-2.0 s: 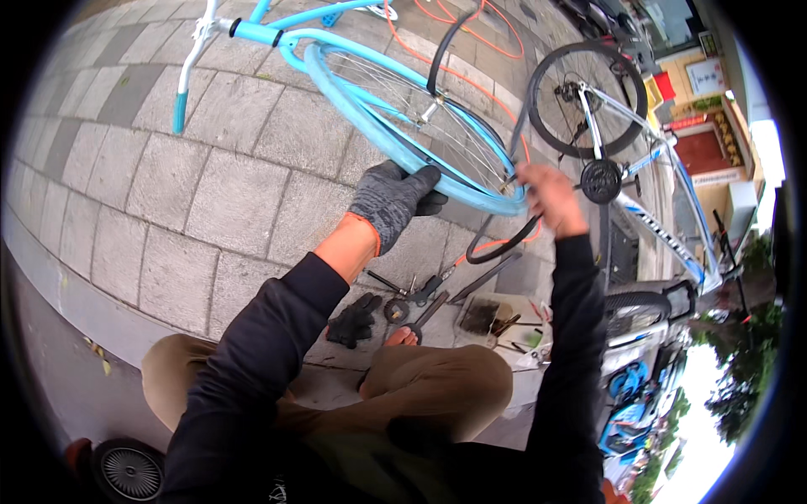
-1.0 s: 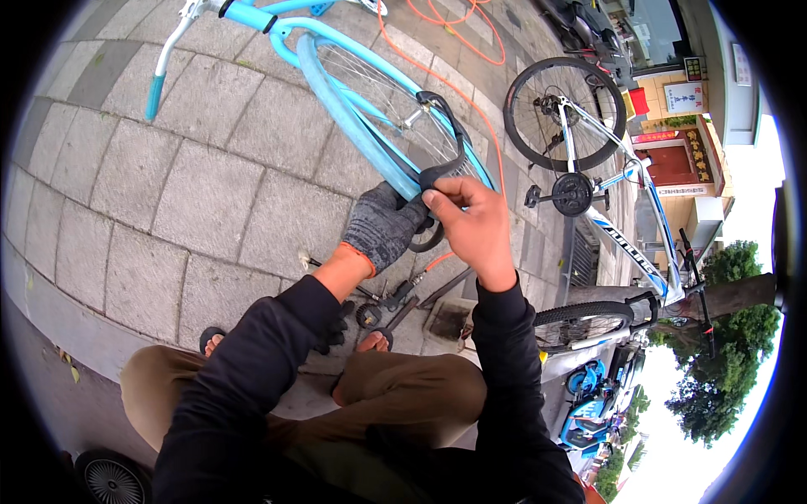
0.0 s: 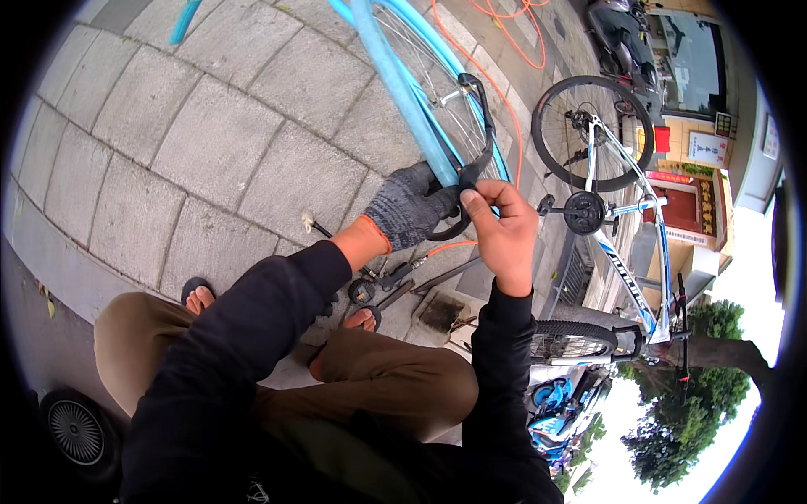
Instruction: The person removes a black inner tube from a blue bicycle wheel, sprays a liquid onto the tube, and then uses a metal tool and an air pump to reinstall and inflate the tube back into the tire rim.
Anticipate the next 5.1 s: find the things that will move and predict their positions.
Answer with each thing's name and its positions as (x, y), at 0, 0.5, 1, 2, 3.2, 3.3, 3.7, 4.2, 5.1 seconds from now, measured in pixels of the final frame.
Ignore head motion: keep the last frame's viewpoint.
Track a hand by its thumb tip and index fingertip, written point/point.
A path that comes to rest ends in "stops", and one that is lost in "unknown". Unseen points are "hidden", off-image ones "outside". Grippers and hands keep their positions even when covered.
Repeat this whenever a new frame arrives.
light blue bicycle wheel: (431, 101) (424, 101) (430, 101) (426, 107) (425, 132) (424, 131) (416, 121) (422, 122) (428, 132)
black inner tube: (477, 166) (472, 163) (476, 160) (467, 164) (393, 216) (393, 216) (420, 207) (394, 154) (412, 172)
left hand: (464, 190)/(460, 185) (460, 196)/(461, 188) (447, 157)/(437, 187) (440, 182)/(434, 195) (336, 133)/(327, 149) (337, 130)/(324, 144) (312, 106)/(300, 118) (316, 115)/(303, 122) (332, 154)/(320, 154)
right hand: (469, 192)/(473, 186) (464, 190)/(468, 187) (460, 189)/(464, 188) (456, 197)/(459, 193) (451, 265)/(455, 264) (452, 260)/(460, 256) (527, 235)/(529, 235) (407, 159)/(408, 151) (364, 176)/(370, 179)

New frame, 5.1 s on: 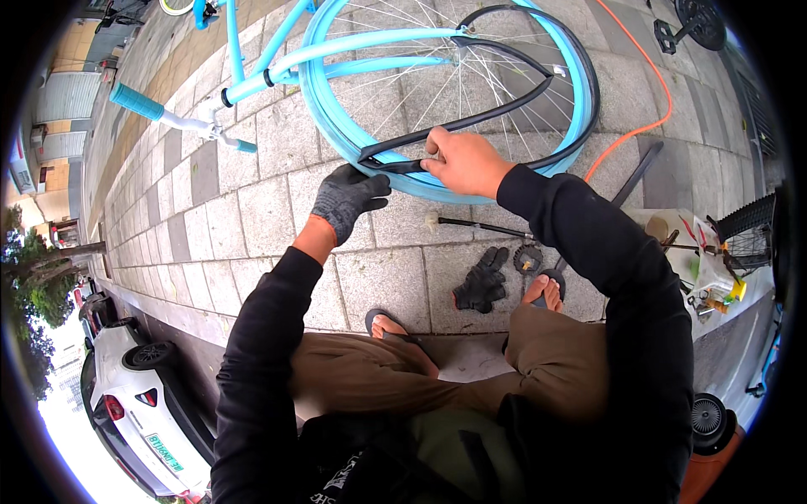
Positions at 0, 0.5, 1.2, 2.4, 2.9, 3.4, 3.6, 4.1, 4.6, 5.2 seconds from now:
light blue bicycle wheel: (451, 73) (446, 62) (431, 74) (441, 66) (441, 73) (443, 71) (443, 72) (441, 79) (447, 79) (438, 82)
black inner tube: (473, 120) (474, 113) (484, 115) (488, 116) (470, 123) (472, 124) (477, 128) (488, 125) (498, 122) (483, 132)
left hand: (381, 167)/(382, 170) (391, 141)/(391, 161) (394, 146)/(399, 159) (397, 147)/(389, 147) (343, 147)/(359, 162) (355, 143)/(354, 164) (354, 142)/(354, 164) (349, 135)/(351, 151) (383, 161)/(383, 169) (390, 174)/(387, 181)
right hand: (427, 161)/(439, 157) (468, 198)/(469, 187) (407, 168)/(430, 154) (410, 182)/(416, 165) (403, 186)/(410, 181) (409, 179)/(411, 176) (415, 185)/(413, 187) (509, 187)/(506, 178) (465, 194)/(469, 187) (421, 204)/(426, 200)

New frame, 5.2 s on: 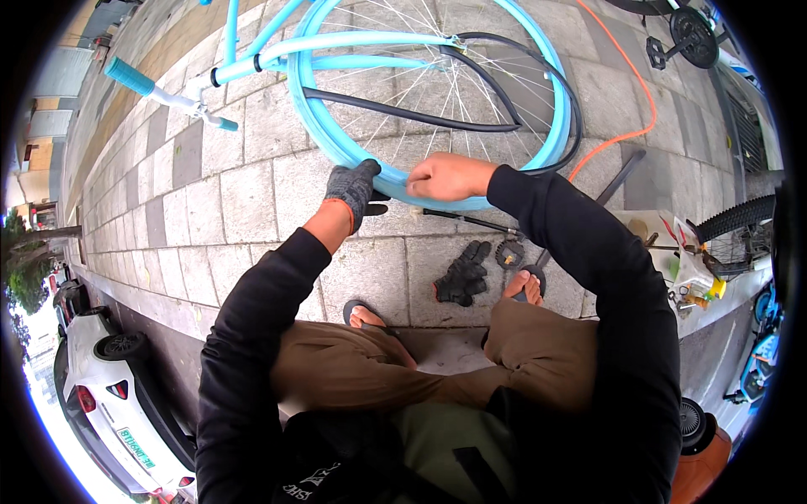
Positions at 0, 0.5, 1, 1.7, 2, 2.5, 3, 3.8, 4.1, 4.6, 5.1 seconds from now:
black inner tube: (473, 126) (474, 131) (483, 132) (486, 135) (447, 137) (441, 137) (430, 132) (413, 91) (420, 87) (503, 34) (501, 53)
left hand: (378, 161)/(374, 170) (343, 130)/(334, 136) (390, 163)/(390, 174) (393, 158)/(381, 171) (400, 173)/(402, 182) (387, 171)/(388, 179) (369, 156)/(367, 166) (369, 160)/(350, 161) (368, 165)/(353, 167) (370, 170)/(352, 170) (363, 169)/(345, 169)
right hand: (408, 192)/(413, 190) (504, 186)/(504, 177) (492, 180)/(496, 173) (477, 190)/(484, 194) (435, 200)/(426, 190) (483, 190)/(484, 186) (476, 218)/(466, 203) (462, 114)/(464, 105) (461, 30)/(456, 26) (539, 27)/(549, 32) (503, 44)/(499, 28)

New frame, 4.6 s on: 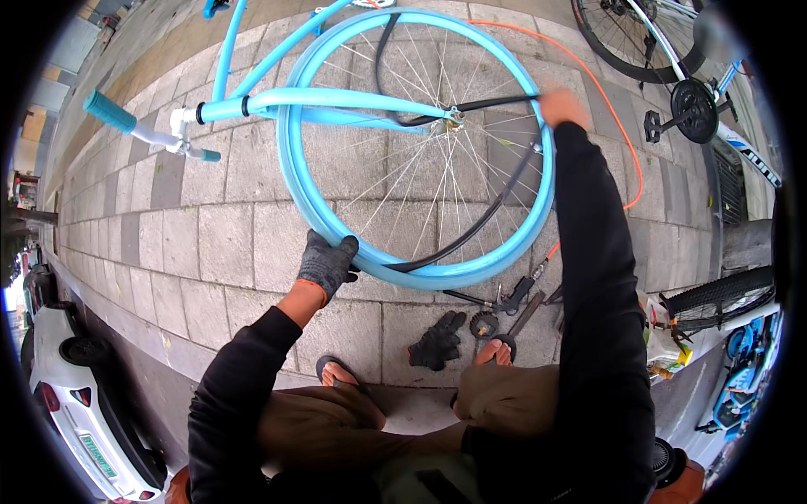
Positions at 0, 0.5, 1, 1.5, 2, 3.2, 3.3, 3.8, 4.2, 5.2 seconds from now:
light blue bicycle wheel: (421, 139) (420, 140) (423, 143) (429, 155) (435, 156) (431, 156) (431, 154) (433, 159) stops
black inner tube: (504, 101) (500, 124) (543, 108) (550, 194) (555, 194) (556, 192) (550, 213) (541, 219) (505, 210) (526, 216)
left hand: (354, 238)/(336, 233) (348, 235)/(329, 231) (354, 237)/(336, 229) (348, 225)/(338, 224) (333, 242)/(310, 234) (400, 303)/(408, 273) (398, 291)/(396, 259) (378, 282)/(376, 259) (399, 288)/(392, 263) (381, 285)/(378, 264)
right hand: (542, 97)/(550, 102) (504, 115)/(503, 96) (540, 112)/(543, 107) (451, 264)/(449, 255) (439, 289)/(438, 272) (431, 292)/(423, 274) (431, 281)/(423, 262) (471, 290)/(466, 276) (450, 266)/(446, 247) (471, 285)/(462, 272)

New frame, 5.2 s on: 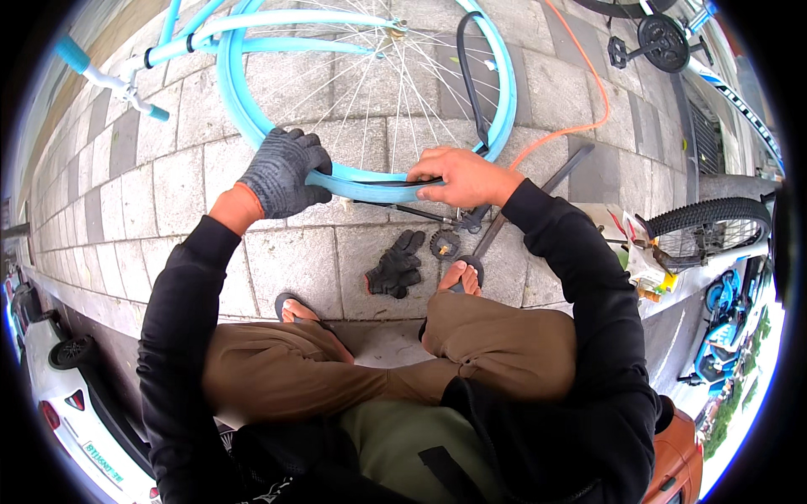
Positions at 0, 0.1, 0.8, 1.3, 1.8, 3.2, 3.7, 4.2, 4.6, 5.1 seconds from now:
black inner tube: (477, 113) (470, 111) (440, 125) (484, 133) (482, 128) (471, 140) (467, 142) (461, 148) (473, 138) (446, 174)
left hand: (325, 198)/(320, 175) (322, 198)/(317, 174) (335, 203)/(328, 182) (337, 200)/(330, 178) (326, 200)/(321, 177) (338, 201)/(334, 180) (343, 208)/(340, 177) (361, 209)/(353, 186) (357, 208)/(354, 183) (353, 206)/(349, 183)
right hand: (423, 194)/(413, 181) (415, 200)/(403, 186) (443, 112)/(462, 111) (500, 125)/(498, 128) (412, 202)/(410, 181) (442, 189)/(440, 179) (432, 205)/(428, 187) (415, 208)/(415, 190) (427, 175)/(431, 168) (453, 176)/(455, 170)

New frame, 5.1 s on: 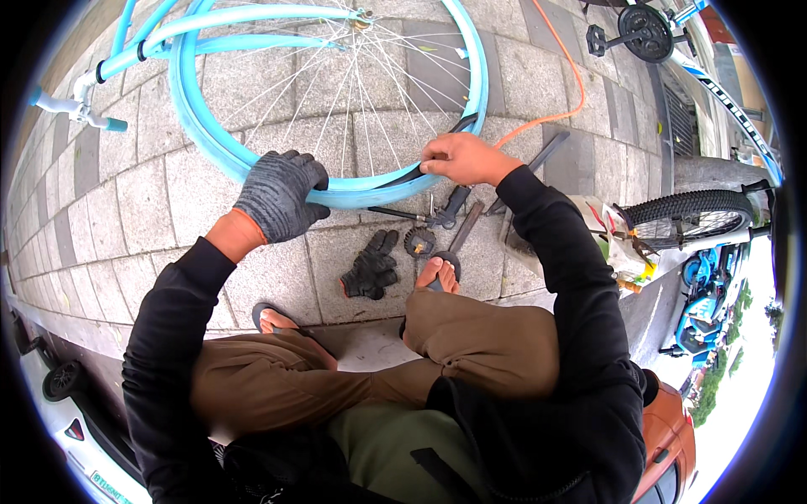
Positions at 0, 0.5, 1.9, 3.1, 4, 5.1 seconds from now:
black inner tube: (419, 170) (418, 177) (397, 182) hidden hidden hidden
left hand: (323, 213)/(317, 189) (312, 213)/(307, 187) (339, 213)/(334, 189) (283, 165)/(283, 181) (260, 155)/(267, 166) (259, 160)/(270, 169)
right hand: (426, 173)/(428, 165) (429, 197)/(419, 174) (428, 191)/(418, 174) (421, 172)/(410, 176) (449, 160)/(432, 162) (482, 129)/(464, 130)

